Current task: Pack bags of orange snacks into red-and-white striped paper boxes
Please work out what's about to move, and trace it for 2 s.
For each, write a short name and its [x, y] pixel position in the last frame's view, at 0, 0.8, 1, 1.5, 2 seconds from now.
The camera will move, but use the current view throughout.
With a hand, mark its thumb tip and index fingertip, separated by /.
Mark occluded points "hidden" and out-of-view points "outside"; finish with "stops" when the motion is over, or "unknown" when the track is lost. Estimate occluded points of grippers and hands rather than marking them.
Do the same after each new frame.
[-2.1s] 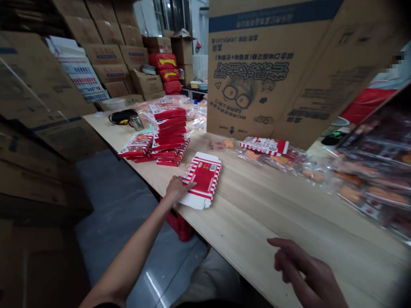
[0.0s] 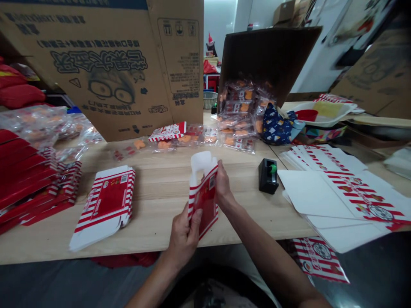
red-and-white striped paper box: [204, 198] [205, 217] [201, 222] [204, 228] [204, 233]
left hand: [202, 213]/[207, 210] [186, 197]/[180, 186] [182, 188]/[179, 179] [189, 193]/[191, 186] [195, 195]/[195, 190]
right hand: [219, 158]/[207, 171] [212, 182]/[209, 176] [210, 186]/[208, 187] [216, 193]/[213, 187] [213, 195]/[213, 194]

